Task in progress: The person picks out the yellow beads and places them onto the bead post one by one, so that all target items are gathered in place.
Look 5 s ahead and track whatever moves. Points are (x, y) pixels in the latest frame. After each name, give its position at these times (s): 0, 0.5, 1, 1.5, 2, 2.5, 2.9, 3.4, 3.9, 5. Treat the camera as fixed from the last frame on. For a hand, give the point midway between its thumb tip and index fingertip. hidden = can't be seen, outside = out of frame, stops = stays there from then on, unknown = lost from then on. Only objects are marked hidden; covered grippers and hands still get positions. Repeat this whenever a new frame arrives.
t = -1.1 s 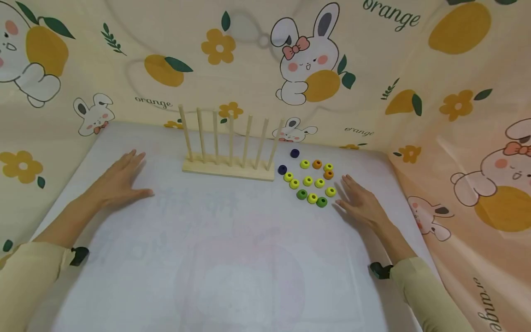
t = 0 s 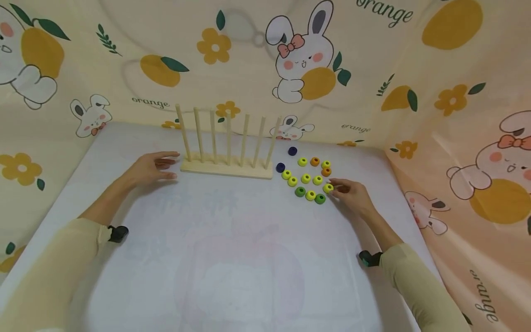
yellow bead: (329, 188) (328, 187) (332, 178) (329, 161) (317, 144) (307, 127) (300, 117) (284, 106) (261, 103) (220, 96)
left hand: (183, 166) (189, 163) (191, 162) stops
right hand: (334, 187) (334, 188) (337, 178) (334, 163) (321, 144) (312, 129) (304, 118) (288, 107) (267, 103) (225, 97)

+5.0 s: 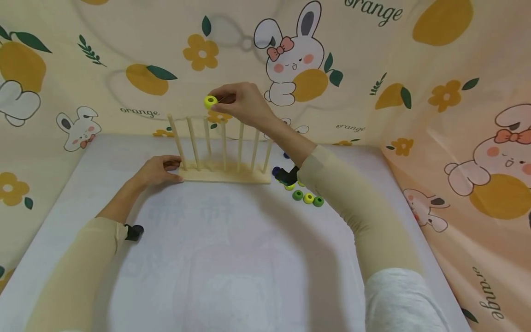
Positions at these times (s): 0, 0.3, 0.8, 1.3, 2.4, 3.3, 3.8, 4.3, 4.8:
yellow bead: (211, 101) (196, 102) (177, 107) (168, 110) (185, 168) stops
right hand: (215, 103) (200, 103) (182, 107) (174, 112) (180, 108) (222, 97) (253, 100) (282, 107) (300, 121)

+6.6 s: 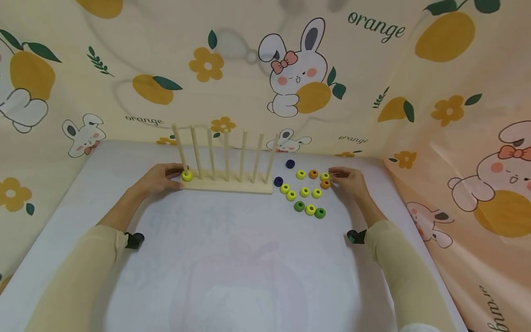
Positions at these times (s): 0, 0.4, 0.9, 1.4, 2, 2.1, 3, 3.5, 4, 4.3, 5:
yellow bead: (325, 176) (325, 176) (326, 174) (326, 166) (327, 153) (324, 150) (304, 136) (290, 126) (269, 120) (256, 119) (229, 113)
right hand: (334, 174) (331, 175) (331, 175) (331, 165) (330, 153) (329, 151) (309, 136) (296, 127) (273, 120) (260, 120) (233, 114)

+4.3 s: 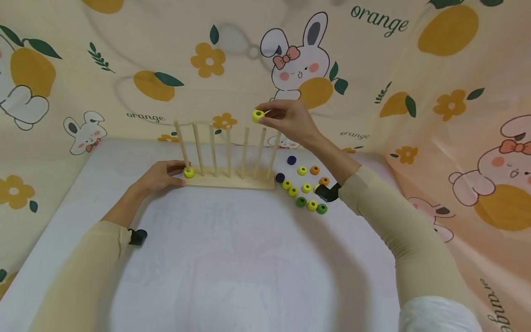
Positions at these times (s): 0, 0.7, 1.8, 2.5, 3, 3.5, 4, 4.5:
yellow bead: (258, 115) (231, 109) (187, 111) (174, 117) (176, 123) (189, 169) stops
right hand: (263, 116) (235, 110) (192, 111) (180, 118) (181, 123) (188, 115) (214, 109) (246, 109)

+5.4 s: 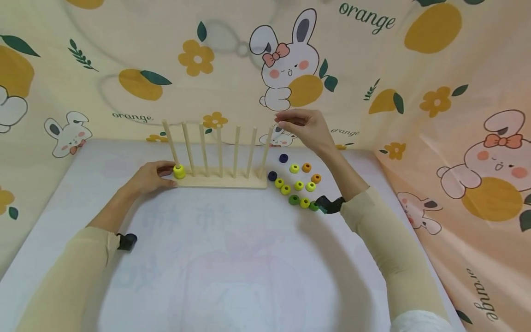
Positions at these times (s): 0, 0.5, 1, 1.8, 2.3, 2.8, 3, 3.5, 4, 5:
yellow bead: (311, 186) (311, 186) (311, 186) (311, 186) (311, 186) (310, 187) (310, 188) (310, 182) (309, 169) (293, 132)
right hand: (283, 121) (301, 138) (313, 153) (324, 180) (320, 187) (317, 187) (316, 187) (317, 181) (314, 169) (299, 133)

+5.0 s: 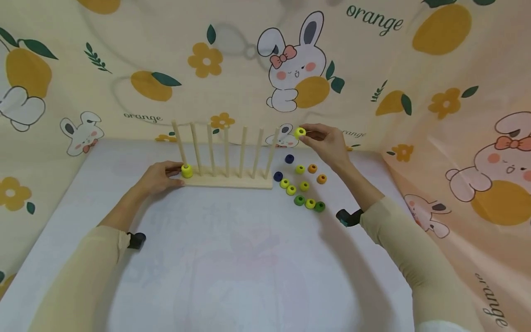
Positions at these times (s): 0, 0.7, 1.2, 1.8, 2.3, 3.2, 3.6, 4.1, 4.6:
yellow bead: (300, 133) (278, 115) (253, 111) (226, 109) (205, 108) (177, 110) (173, 114) (173, 115) (173, 122)
right hand: (305, 133) (282, 117) (257, 112) (231, 109) (210, 109) (183, 110) (179, 116) (178, 117) (179, 123)

